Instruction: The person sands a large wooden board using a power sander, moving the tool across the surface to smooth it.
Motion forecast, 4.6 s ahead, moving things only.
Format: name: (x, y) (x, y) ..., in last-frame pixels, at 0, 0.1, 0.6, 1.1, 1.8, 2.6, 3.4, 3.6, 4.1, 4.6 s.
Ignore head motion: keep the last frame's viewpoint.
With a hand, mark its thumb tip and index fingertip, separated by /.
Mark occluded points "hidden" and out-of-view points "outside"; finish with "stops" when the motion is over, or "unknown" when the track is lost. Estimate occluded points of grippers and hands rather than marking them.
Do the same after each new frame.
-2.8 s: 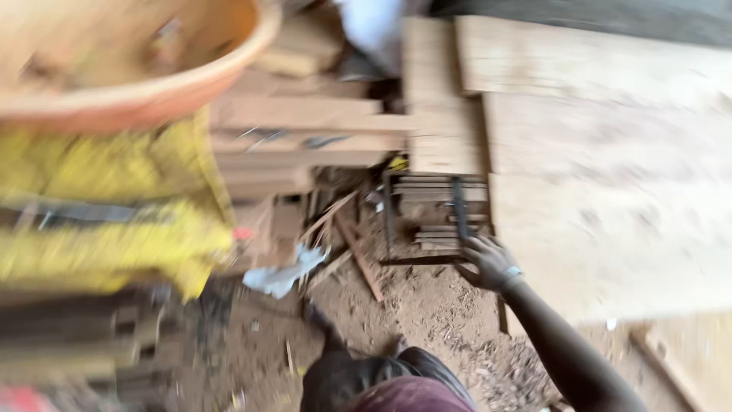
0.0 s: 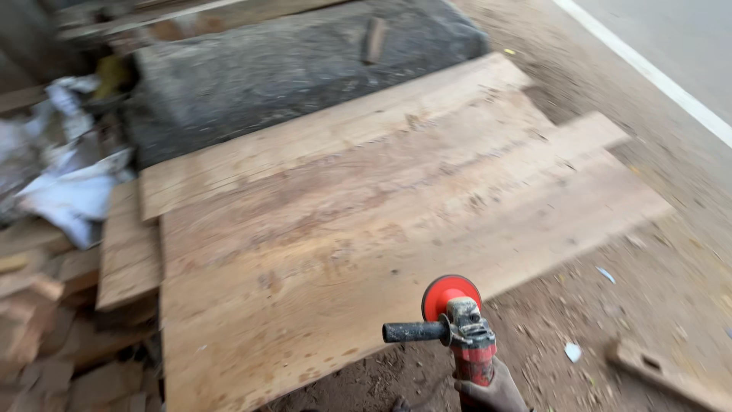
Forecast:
red power sander: (464, 330) (459, 320) (393, 313) (314, 297) (262, 330) (243, 341) (311, 309) (338, 294) (274, 332) (333, 299)
right hand: (458, 385)/(461, 361) (458, 378)/(460, 355) (421, 360)/(418, 338) (337, 295)/(340, 304) (291, 319)/(305, 321) (269, 331)/(287, 333) (336, 309)/(346, 316) (366, 295)/(372, 308) (294, 333)/(304, 319) (355, 309)/(362, 303)

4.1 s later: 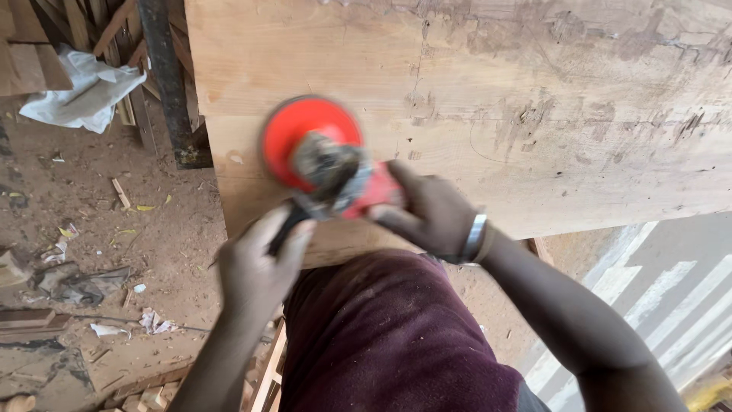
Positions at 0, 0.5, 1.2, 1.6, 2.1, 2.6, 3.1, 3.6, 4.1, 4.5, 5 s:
red power sander: (345, 183) (441, 167) (381, 170) (508, 177) (492, 166) (503, 171) (510, 166) (443, 129) (468, 154) (553, 181) (327, 157)
left hand: (313, 221)/(301, 204) (398, 188)/(380, 170) (354, 197)/(341, 183) (482, 180)/(460, 170) (465, 172)/(441, 163) (479, 174)/(452, 171) (484, 167)/(465, 157) (413, 153)/(395, 142) (437, 171)/(422, 158) (527, 175)/(499, 171) (318, 183)/(293, 172)
right hand: (382, 218)/(387, 170) (454, 197)/(452, 170) (403, 203)/(410, 162) (507, 204)/(495, 190) (499, 192)/(485, 178) (509, 190)/(494, 177) (504, 191)/(499, 179) (460, 161)/(458, 140) (481, 182)/(482, 158) (553, 195)/(529, 191) (381, 198)/(370, 159)

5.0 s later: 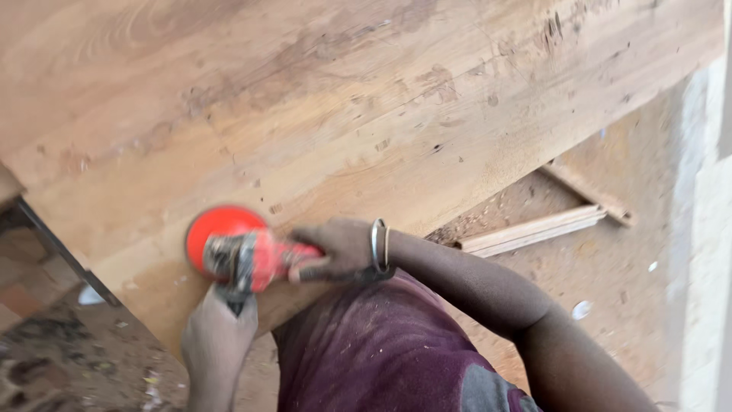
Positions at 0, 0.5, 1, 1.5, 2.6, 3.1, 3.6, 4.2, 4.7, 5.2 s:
red power sander: (252, 259) (474, 114) (487, 104) (487, 102) (377, 155) (503, 97) (351, 161) (448, 138) (552, 95) (571, 100)
left hand: (255, 282)/(238, 281) (432, 126)/(425, 124) (442, 107)/(433, 106) (442, 103)/(435, 99) (362, 177)/(347, 179) (457, 110)/(447, 112) (327, 178)/(303, 171) (425, 160)/(410, 161) (521, 105)/(510, 104) (526, 103)/(522, 101)
right hand: (303, 273)/(302, 233) (501, 175)/(472, 170) (516, 156)/(487, 144) (517, 154)/(492, 143) (442, 188)/(413, 172) (535, 148)/(517, 141) (416, 194)/(399, 177) (504, 174)/(487, 164) (589, 141)/(568, 133) (604, 147)/(582, 133)

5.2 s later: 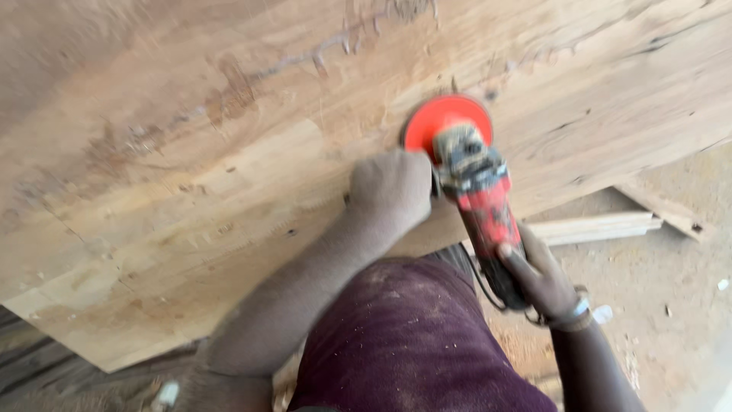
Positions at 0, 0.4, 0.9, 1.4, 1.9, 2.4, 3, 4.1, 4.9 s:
red power sander: (477, 183) (479, 163) (482, 176) (481, 166) (472, 194) (444, 183) (454, 191) (403, 188) (404, 183)
left hand: (417, 185)/(413, 182) (411, 171)/(405, 174) (415, 177)/(408, 176) (412, 176)/(407, 178) (418, 198)/(401, 198) (386, 201)/(375, 206) (399, 199)/(385, 203) (353, 218)/(342, 220) (363, 210)/(356, 207)
right hand: (504, 249)/(500, 216) (505, 228)/(492, 213) (507, 242)/(498, 215) (511, 232)/(501, 215) (506, 253)/(501, 231) (482, 239)/(478, 217) (483, 248)/(478, 227) (451, 238)/(454, 219) (445, 240)/(453, 214)

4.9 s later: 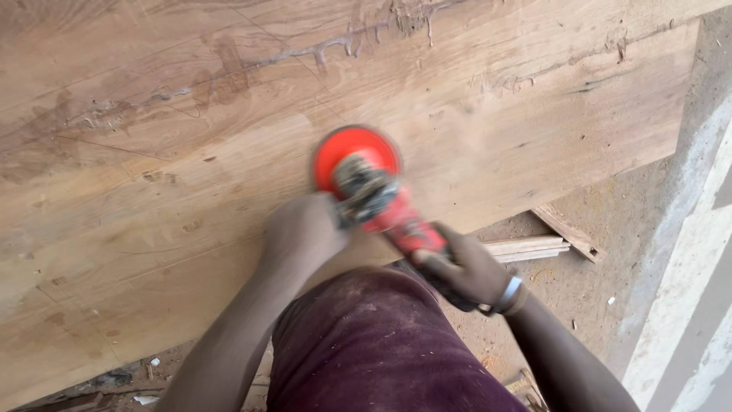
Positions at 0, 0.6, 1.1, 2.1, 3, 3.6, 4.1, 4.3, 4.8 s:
red power sander: (377, 203) (487, 164) (264, 223) (416, 173) (517, 173) (570, 161) (505, 181) (522, 178) (400, 212)
left hand: (337, 228)/(330, 224) (439, 179)/(432, 167) (258, 248)/(239, 256) (379, 189)/(371, 194) (459, 198)/(447, 178) (516, 175)/(498, 167) (456, 213)/(437, 192) (469, 207)/(451, 187) (365, 253)/(346, 234)
right hand: (417, 257)/(419, 233) (510, 218)/(498, 212) (328, 262)/(341, 224) (463, 231)/(467, 179) (549, 237)/(548, 192) (585, 218)/(580, 196) (540, 236)/(538, 196) (551, 232)/(552, 193) (454, 256)/(458, 198)

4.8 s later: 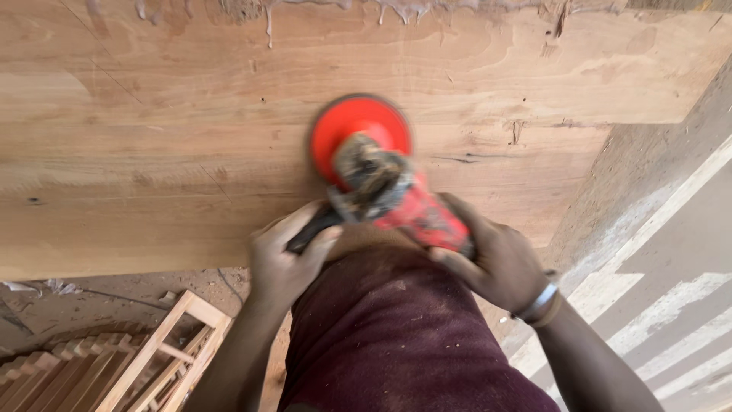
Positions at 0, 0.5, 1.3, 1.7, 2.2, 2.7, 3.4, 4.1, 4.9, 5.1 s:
red power sander: (383, 192) (575, 184) (600, 174) (570, 177) (588, 169) (588, 175) (549, 134) (518, 166) (372, 175) (443, 144)
left hand: (334, 228)/(317, 202) (523, 188)/(502, 172) (564, 172)/(536, 164) (542, 181)/(520, 163) (570, 174)/(544, 157) (567, 176)/(545, 153) (523, 143)/(493, 129) (492, 179)/(466, 170) (339, 204)/(323, 193) (405, 173)/(388, 160)
right hand: (431, 254)/(449, 192) (570, 247)/(562, 229) (584, 235)/(579, 209) (566, 242)/(573, 213) (581, 238)/(580, 208) (573, 241)/(577, 214) (547, 200)/(544, 165) (533, 237)/(539, 197) (428, 229)/(430, 177) (490, 208)/(488, 161)

